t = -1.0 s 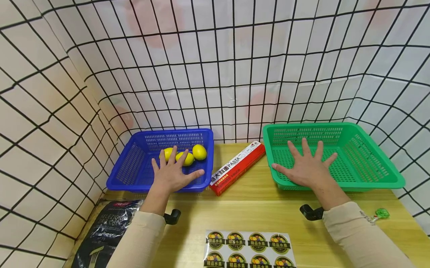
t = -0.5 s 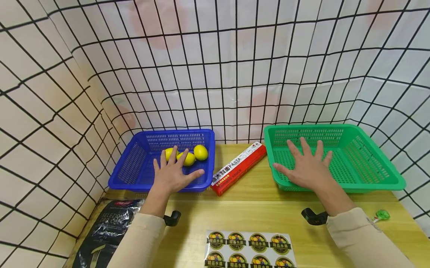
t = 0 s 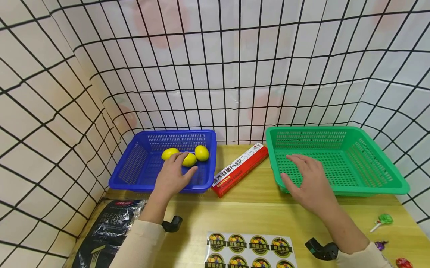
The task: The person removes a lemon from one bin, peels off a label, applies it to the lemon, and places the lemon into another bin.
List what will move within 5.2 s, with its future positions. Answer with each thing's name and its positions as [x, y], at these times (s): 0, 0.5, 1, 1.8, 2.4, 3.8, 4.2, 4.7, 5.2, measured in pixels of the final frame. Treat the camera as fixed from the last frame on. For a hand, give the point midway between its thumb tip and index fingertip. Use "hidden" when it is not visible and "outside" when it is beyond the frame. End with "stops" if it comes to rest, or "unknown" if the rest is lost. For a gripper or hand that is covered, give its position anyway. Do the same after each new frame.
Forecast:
left hand: [196, 160] [192, 159] [191, 156] [189, 154] [194, 154] [198, 155] [197, 156] stops
right hand: [286, 167] [255, 187] [226, 179] [210, 170] stops

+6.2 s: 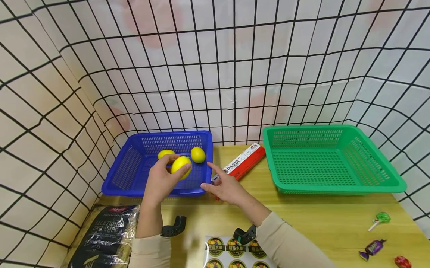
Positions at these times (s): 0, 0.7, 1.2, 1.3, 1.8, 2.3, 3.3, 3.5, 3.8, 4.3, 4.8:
yellow lemon: [181, 167] [191, 185] [213, 211] [219, 215] [242, 214] [245, 212] [246, 210] [246, 209] [255, 205] stops
white sheet of round stickers: [241, 255] [241, 255] [241, 255] [241, 255] [241, 255] [249, 257] [242, 257] [243, 257] [241, 257] stops
left hand: [188, 161] [194, 179] [217, 206] [222, 207] [244, 203] [248, 200] [248, 197] [245, 197] [244, 206] [259, 245] [259, 246]
right hand: [207, 173] [214, 203] [244, 229] [249, 229] [269, 225] [273, 233] [268, 237] [270, 238] stops

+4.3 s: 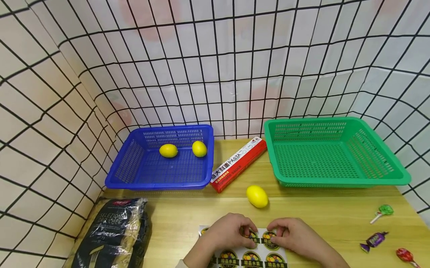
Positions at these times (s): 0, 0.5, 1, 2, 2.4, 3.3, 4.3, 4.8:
round black and gold sticker: [270, 240] [270, 238] [270, 238] [257, 215] [255, 207] [250, 195] stops
left hand: [260, 238] [259, 239] [259, 239] [255, 219] [253, 211] [251, 201] stops
right hand: [271, 234] [272, 234] [274, 232] [269, 215] [267, 205] [259, 186] stops

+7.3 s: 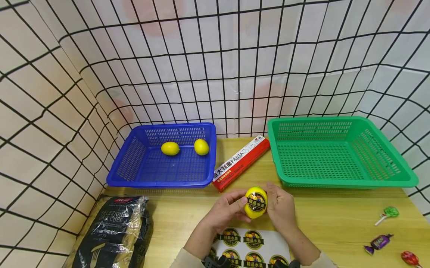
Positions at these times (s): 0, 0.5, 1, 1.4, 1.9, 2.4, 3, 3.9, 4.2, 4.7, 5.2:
left hand: [255, 195] [251, 192] [255, 194] [255, 194] [257, 200] [259, 210] [259, 213] [259, 209] [259, 209] [254, 195] [249, 194]
right hand: [265, 185] [253, 190] [256, 197] [259, 192] [258, 193] [258, 194] [256, 196] [256, 199] [257, 195] [266, 187] [290, 188]

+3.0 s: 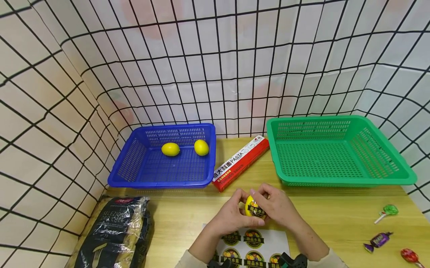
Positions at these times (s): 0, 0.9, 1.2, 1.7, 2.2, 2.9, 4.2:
yellow lemon: [255, 207] [253, 204] [251, 205] [250, 202] [249, 198] [263, 186] [297, 163]
round black and gold sticker: [257, 208] [254, 208] [254, 207] [251, 202] [249, 198] [267, 190] [301, 165]
left hand: [259, 212] [259, 208] [258, 208] [253, 194] [249, 193] [264, 184] [300, 162]
right hand: [256, 195] [255, 199] [257, 194] [265, 186] [289, 187] [326, 175] [336, 173]

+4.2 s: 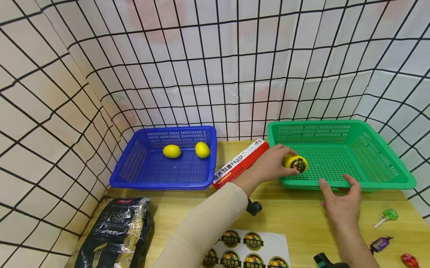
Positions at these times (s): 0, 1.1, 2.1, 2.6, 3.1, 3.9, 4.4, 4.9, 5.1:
round black and gold sticker: [299, 165] [302, 170] [295, 168] [289, 167] stops
left hand: [300, 164] [304, 169] [302, 164] [284, 174] [243, 156] [208, 126] [212, 131] [208, 145] [209, 148]
right hand: [336, 176] [335, 178] [335, 178] [333, 178] [294, 186] [219, 175] [210, 170] stops

